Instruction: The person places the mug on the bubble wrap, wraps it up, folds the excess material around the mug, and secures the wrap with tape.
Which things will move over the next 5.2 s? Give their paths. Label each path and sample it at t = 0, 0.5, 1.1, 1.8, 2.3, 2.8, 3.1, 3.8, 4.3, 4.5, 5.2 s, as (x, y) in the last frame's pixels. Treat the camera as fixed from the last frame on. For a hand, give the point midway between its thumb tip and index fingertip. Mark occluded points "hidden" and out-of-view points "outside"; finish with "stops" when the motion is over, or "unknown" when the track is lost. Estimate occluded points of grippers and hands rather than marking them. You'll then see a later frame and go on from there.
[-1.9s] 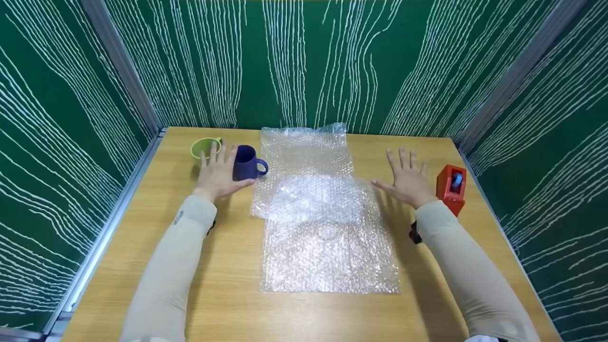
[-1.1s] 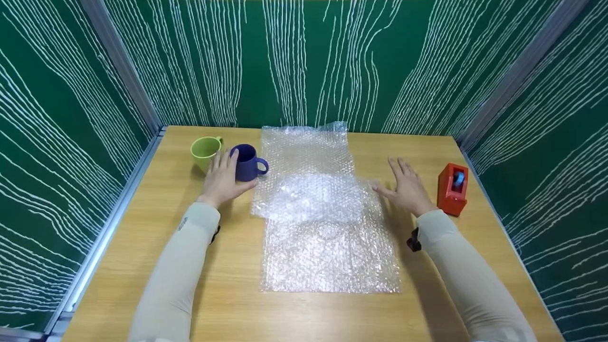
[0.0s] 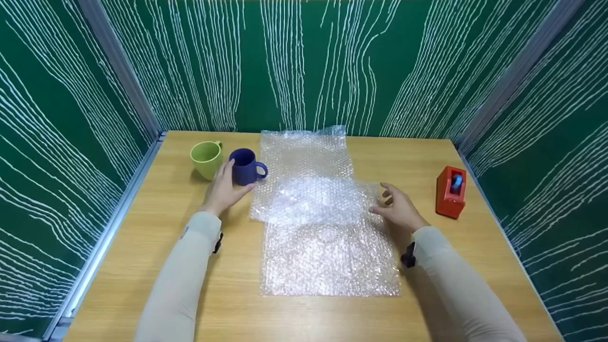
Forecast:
dark blue mug: (245, 166) (245, 166) (245, 166) (244, 165) (244, 165) (244, 165) (244, 165) (246, 162) (259, 163) (268, 166) (297, 179)
left hand: (256, 170) (254, 168) (253, 164) (250, 161) (251, 160) (255, 160) (255, 161) (258, 158) (271, 158) (280, 161) (309, 174)
right hand: (387, 193) (381, 205) (379, 215) stops

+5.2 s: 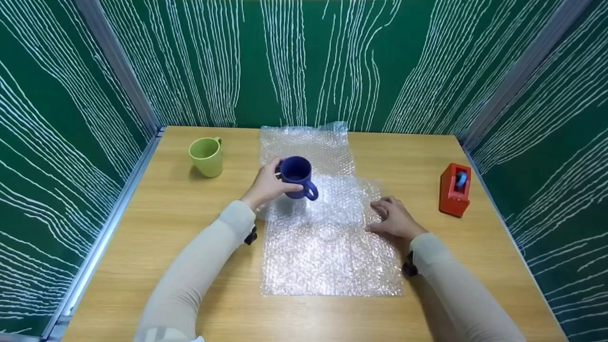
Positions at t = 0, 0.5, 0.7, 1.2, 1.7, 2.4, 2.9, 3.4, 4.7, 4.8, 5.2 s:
dark blue mug: (297, 177) (315, 189) (320, 194) (328, 205) (333, 213) stops
left hand: (310, 172) (327, 185) (333, 188) (342, 201) (346, 209) (346, 212) (325, 200) (303, 186) (298, 185) (301, 184) (309, 181)
right hand: (381, 214) (380, 214) (380, 214) (381, 214) (381, 214) (381, 214) (379, 208) (369, 201) (350, 209) stops

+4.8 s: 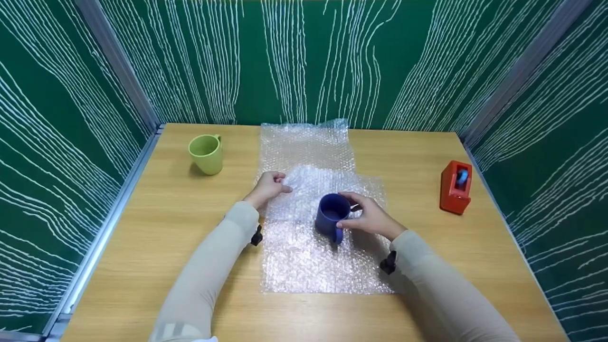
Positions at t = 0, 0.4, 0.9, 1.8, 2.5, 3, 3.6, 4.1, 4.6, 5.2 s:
left hand: (301, 181) (310, 178) (322, 175) (343, 198) (327, 215) (333, 213) (344, 195) stops
right hand: (350, 207) (350, 207) (350, 208) (354, 189) (357, 203) (358, 211) (356, 211) (366, 210) (379, 224) (394, 246)

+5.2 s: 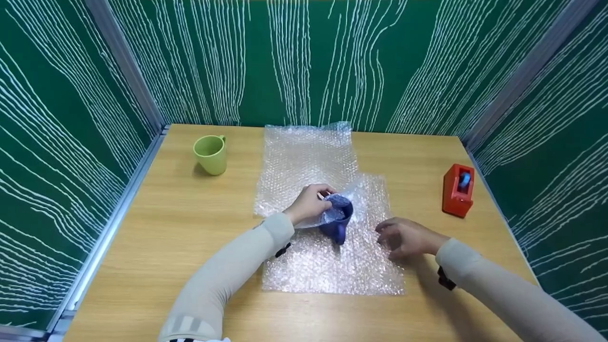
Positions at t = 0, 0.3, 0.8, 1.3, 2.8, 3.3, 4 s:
clear bubble wrap sheet: (333, 240) (334, 240) (333, 240) (331, 238) (324, 233) stops
right hand: (396, 248) (399, 254) (398, 254) (392, 244) (369, 207) (365, 203) (364, 203)

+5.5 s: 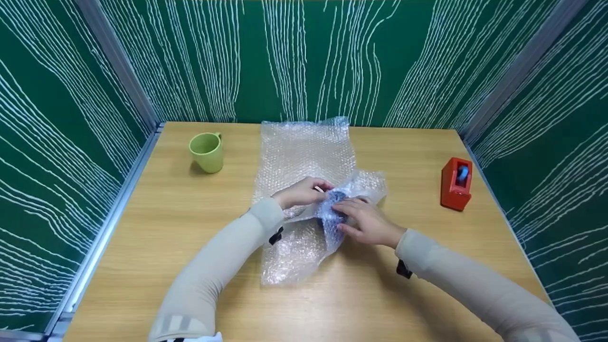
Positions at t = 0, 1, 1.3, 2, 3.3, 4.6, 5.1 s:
clear bubble wrap sheet: (321, 229) (321, 231) (322, 228) (335, 235) stops
left hand: (343, 192) (346, 196) (346, 192) (349, 195) stops
right hand: (347, 214) (352, 216) (351, 214) (362, 215) (360, 221) (361, 198) (358, 195)

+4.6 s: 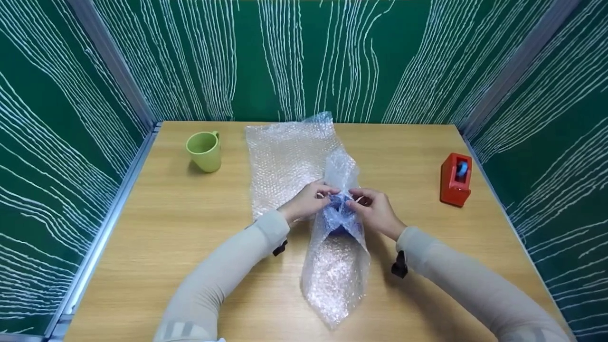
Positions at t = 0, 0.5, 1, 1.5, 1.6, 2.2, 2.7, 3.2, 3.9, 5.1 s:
right hand: (360, 195) (357, 192) (353, 195) (353, 194) (353, 193) (366, 175) (358, 172) (360, 192) (353, 192) (365, 176)

